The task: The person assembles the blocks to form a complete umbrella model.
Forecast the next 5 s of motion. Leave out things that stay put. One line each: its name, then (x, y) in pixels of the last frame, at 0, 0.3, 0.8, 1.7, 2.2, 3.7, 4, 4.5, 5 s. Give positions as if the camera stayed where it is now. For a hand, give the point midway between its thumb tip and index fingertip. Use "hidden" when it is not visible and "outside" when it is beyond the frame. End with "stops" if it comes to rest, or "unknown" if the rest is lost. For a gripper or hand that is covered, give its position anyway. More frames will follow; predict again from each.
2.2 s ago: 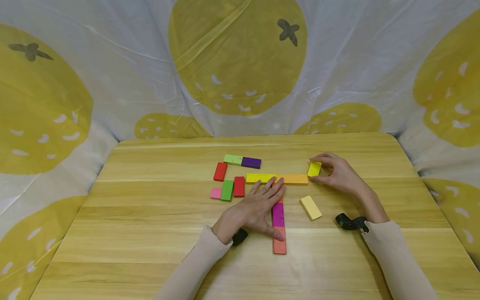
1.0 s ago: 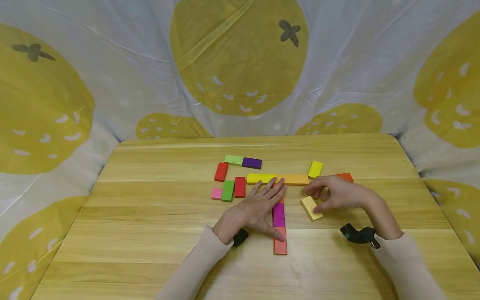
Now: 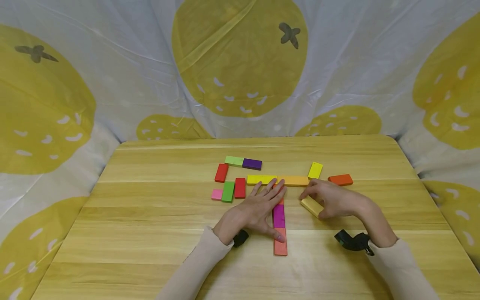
pale yellow block: (313, 208) (313, 208) (306, 209) (304, 203) (324, 160) (318, 154) (316, 154) (315, 153) hidden
right hand: (305, 211) (305, 212) (300, 212) (299, 206) (317, 161) (313, 154) stops

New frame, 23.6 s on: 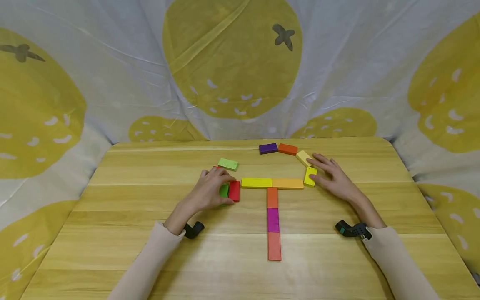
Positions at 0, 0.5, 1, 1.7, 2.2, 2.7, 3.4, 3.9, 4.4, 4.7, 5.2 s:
red block: (234, 191) (241, 169) (248, 160) (249, 160) stops
left hand: (230, 193) (237, 171) (243, 161) (245, 159) stops

